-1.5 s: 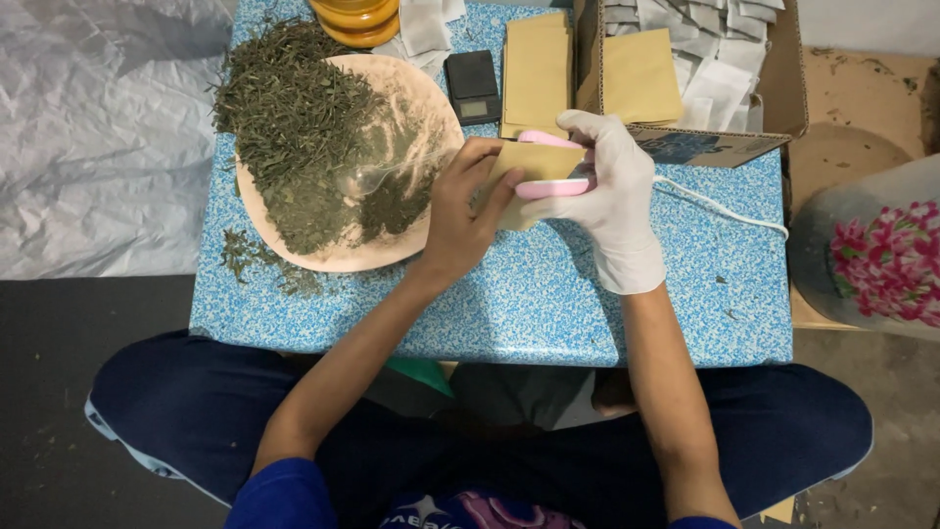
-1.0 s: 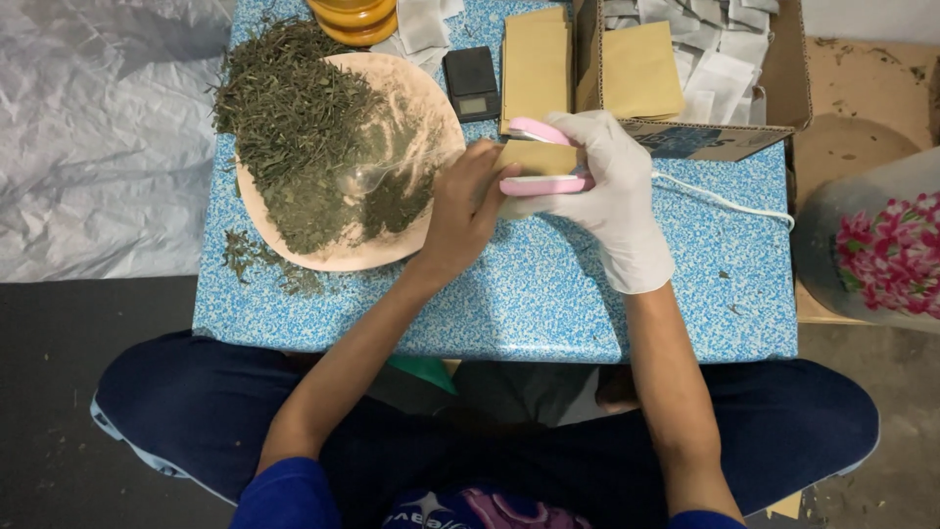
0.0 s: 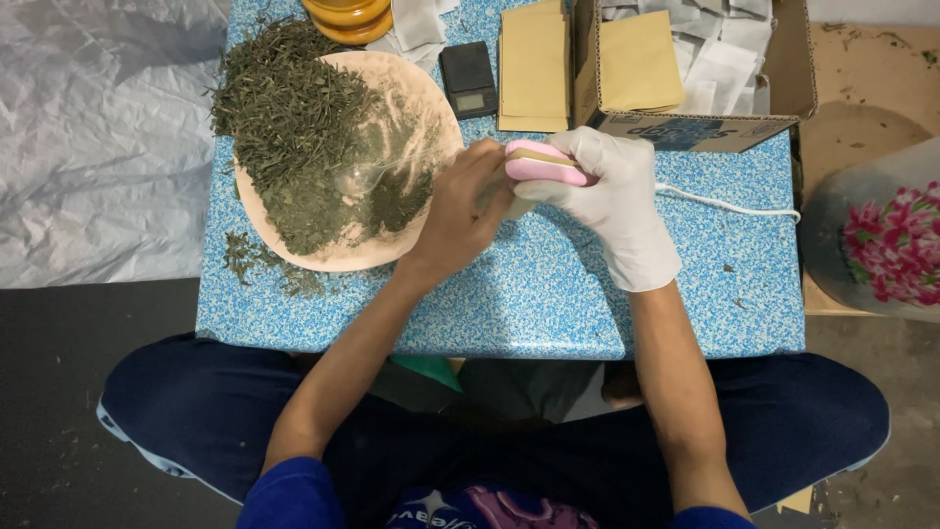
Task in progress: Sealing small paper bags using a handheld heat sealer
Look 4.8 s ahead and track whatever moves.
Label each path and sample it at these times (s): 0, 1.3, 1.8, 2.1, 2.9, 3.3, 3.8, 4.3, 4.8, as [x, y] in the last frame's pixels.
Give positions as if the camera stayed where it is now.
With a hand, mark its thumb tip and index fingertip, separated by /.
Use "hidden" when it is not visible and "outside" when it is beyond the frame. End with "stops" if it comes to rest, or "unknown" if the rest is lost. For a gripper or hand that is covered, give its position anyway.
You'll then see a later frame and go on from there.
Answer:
pink handheld heat sealer: [564, 166] [557, 178] [557, 176] [556, 175] [571, 169] [575, 168] [579, 165] [598, 155] [573, 163]
brown paper bag: [526, 184] [527, 200] [530, 198] [527, 207] [535, 200] [536, 199] [530, 195] [523, 180] [461, 131]
left hand: [520, 180]/[526, 162] [540, 199]/[534, 171] [540, 199]/[533, 172] [538, 193]/[528, 169] [540, 186]/[541, 174] [542, 186]/[539, 186] [537, 182]/[533, 187] [511, 172]/[512, 180] [448, 139]/[466, 147]
right hand: [511, 189]/[542, 160] [570, 156]/[573, 167] [560, 161]/[570, 167] [560, 168]/[569, 167] [618, 138]/[584, 166] [624, 136]/[582, 174] [633, 133]/[588, 173] [649, 125]/[604, 175] [565, 138]/[546, 152]

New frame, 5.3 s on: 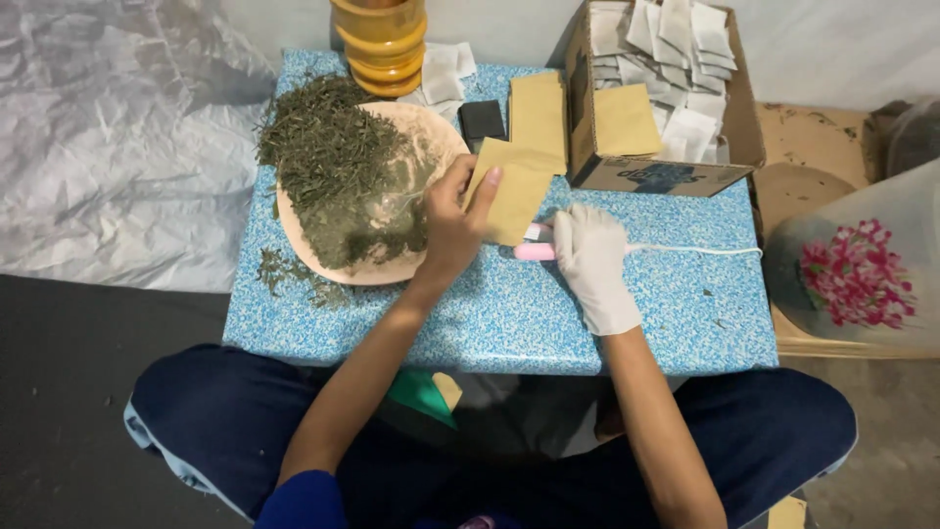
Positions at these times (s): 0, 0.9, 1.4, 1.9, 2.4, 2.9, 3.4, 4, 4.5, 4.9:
pink handheld heat sealer: [549, 245] [561, 262] stops
brown paper bag: [510, 191] [564, 205] [660, 80] [644, 100] [631, 111] stops
white tea bag with string: hidden hidden hidden hidden hidden hidden hidden [718, 106] [745, 93] [619, 166]
left hand: [502, 171]/[501, 178] [552, 186]/[533, 134] [641, 88]/[642, 55] [658, 137]/[648, 99] [656, 144]/[625, 116] [704, 118]/[696, 117] [687, 138]/[694, 115] [684, 121]/[710, 88] [737, 71]/[753, 57] [621, 156]/[632, 128]
right hand: [555, 223]/[557, 228] [597, 221]/[597, 207] [690, 108]/[676, 99] [665, 124]/[654, 103] [675, 110]/[687, 84] [746, 130]/[738, 105] [704, 141]/[708, 128] [730, 152]/[712, 121] [783, 125]/[777, 84] [692, 142]/[669, 143]

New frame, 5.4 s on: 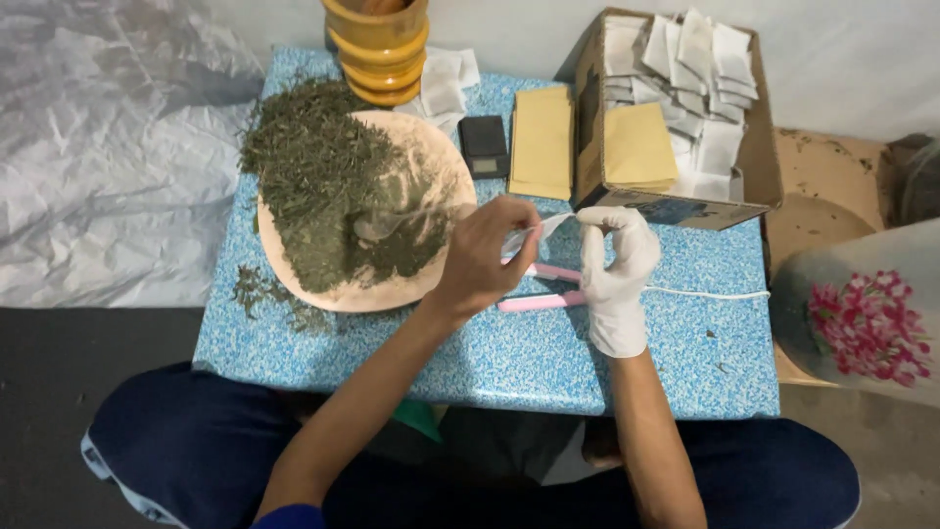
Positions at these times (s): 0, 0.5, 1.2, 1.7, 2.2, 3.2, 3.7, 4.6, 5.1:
white tea bag with string: [540, 232] [544, 240] [545, 243] [550, 227] [549, 227] [563, 227] [554, 236] [575, 219] [566, 218]
left hand: [541, 228]/[543, 220] [548, 233]/[552, 225] [533, 229]/[534, 199] [529, 216]/[532, 219] [526, 218]/[530, 216] [528, 211]/[537, 211] [543, 229]/[552, 210] [556, 242]/[566, 226] [543, 228]/[555, 216]
right hand: [593, 218]/[582, 216] [548, 228]/[553, 205] [569, 218]/[558, 210] [579, 213]/[566, 201] [567, 216]/[561, 209] [589, 209]/[584, 211] [572, 216]/[574, 191] [577, 207]/[584, 189] [572, 211]/[573, 196]

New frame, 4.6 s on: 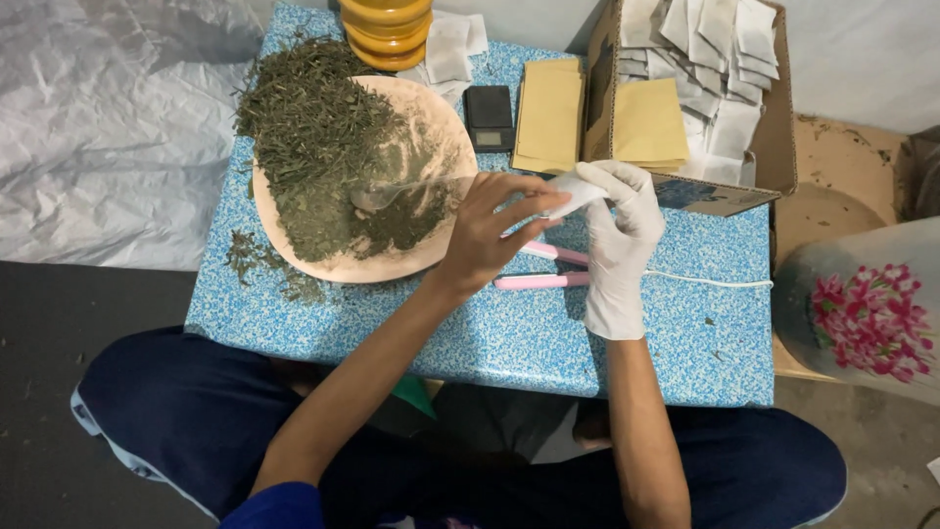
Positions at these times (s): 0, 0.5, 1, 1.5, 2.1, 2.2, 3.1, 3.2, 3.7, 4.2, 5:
pink handheld heat sealer: [561, 269] [561, 269] [561, 269] [561, 269] [561, 269] [561, 269] [561, 269] [561, 269] [561, 269] [555, 274] [596, 186]
white tea bag with string: [574, 195] [565, 194] [556, 195] [552, 196] [562, 196] [562, 199] [564, 203] [566, 200] [535, 172] [527, 169] [538, 190]
left hand: [553, 218]/[564, 202] [541, 203]/[553, 191] [540, 202]/[542, 198] [536, 197]/[540, 186] [546, 206]/[551, 199] [548, 211]/[549, 202] [510, 174]/[518, 178] [518, 178]/[521, 170] [515, 176]/[503, 178] [503, 173]/[493, 176] [512, 189]/[517, 188]
right hand: [577, 184]/[586, 164] [572, 188]/[574, 173] [576, 183]/[573, 173] [566, 187]/[570, 176] [571, 185]/[574, 173] [569, 187]/[572, 174] [586, 194]/[579, 188] [588, 195]/[584, 192] [601, 191]/[592, 156] [521, 300]/[539, 239] [560, 201]/[591, 167]

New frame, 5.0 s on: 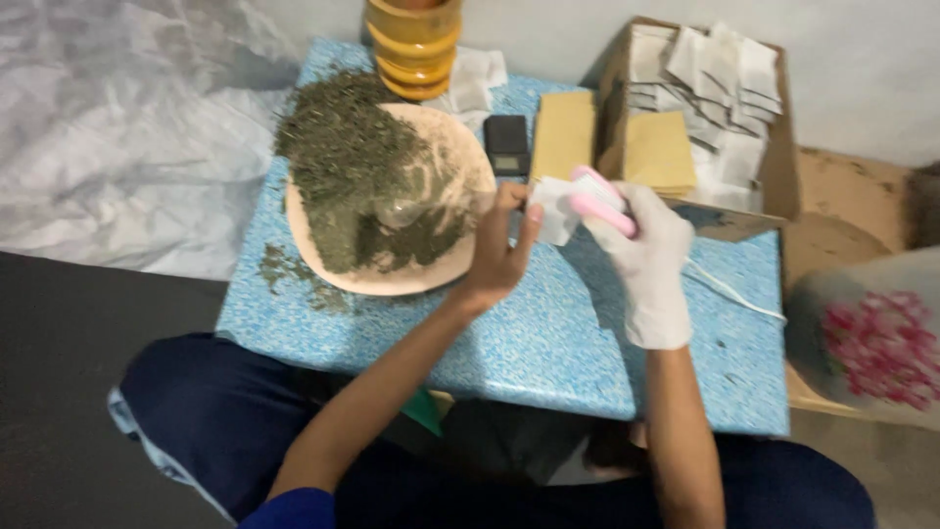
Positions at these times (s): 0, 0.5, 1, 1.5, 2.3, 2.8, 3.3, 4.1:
pink handheld heat sealer: [611, 207] [609, 219] [607, 220] [604, 225] [586, 236] [590, 253] [581, 249] [587, 242]
white tea bag with string: [557, 209] [567, 232] [562, 235] [554, 227] hidden hidden hidden hidden
left hand: [533, 208]/[536, 207] [553, 218]/[555, 213] [548, 217]/[557, 210] [555, 222]/[556, 196] [570, 243]/[557, 236] [589, 276]/[570, 254] [580, 271]/[559, 250] [587, 261]/[568, 244]
right hand: [577, 220]/[606, 189] [566, 231]/[597, 208] [561, 231]/[596, 209] [562, 238]/[594, 215] [596, 220]/[578, 218] [608, 221]/[605, 229] [594, 225]/[597, 236] [594, 221]/[603, 227]

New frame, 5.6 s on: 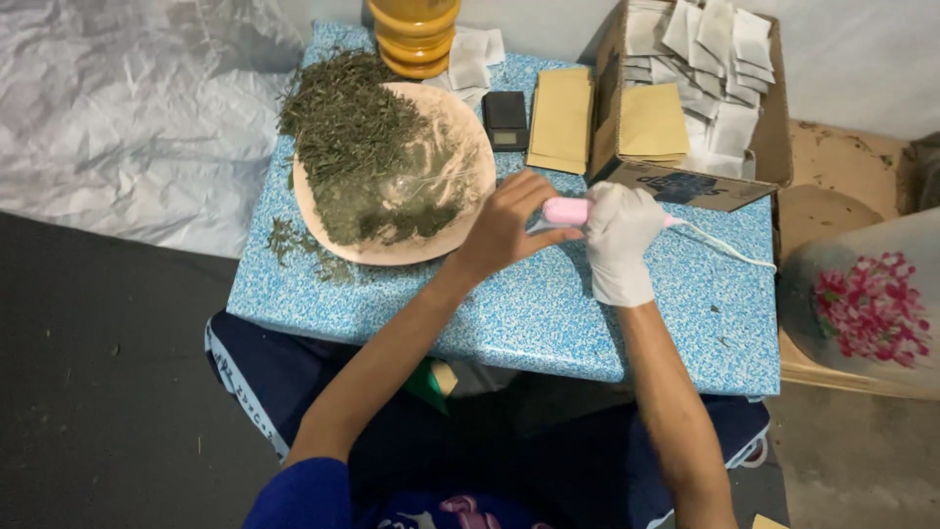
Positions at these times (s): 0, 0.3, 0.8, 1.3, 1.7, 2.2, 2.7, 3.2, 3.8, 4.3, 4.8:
pink handheld heat sealer: [582, 213] [589, 201] [593, 203] [593, 202] [595, 203] [595, 202] [595, 204] [597, 202] [596, 204] [603, 202] [615, 203]
white tea bag with string: [549, 228] [564, 220] [569, 222] [568, 223] [569, 222] [569, 224] [569, 225] [568, 225] [568, 226] [567, 221] [563, 214]
left hand: [579, 234]/[557, 212] [563, 214]/[552, 209] [569, 210]/[551, 214] [574, 209]/[552, 214] [579, 209]/[557, 213] [579, 210]/[556, 214] [580, 213]/[557, 214] [578, 211]/[556, 213] [577, 211]/[553, 216] [576, 208]/[554, 212] [570, 201]/[549, 208]
right hand: [594, 197]/[596, 203] [605, 186]/[602, 194] [612, 188]/[605, 197] [612, 186]/[607, 197] [615, 186]/[606, 193] [616, 186]/[607, 195] [615, 190]/[611, 197] [623, 188]/[610, 195] [620, 189]/[613, 198] [620, 184]/[614, 196] [650, 181]/[630, 199]

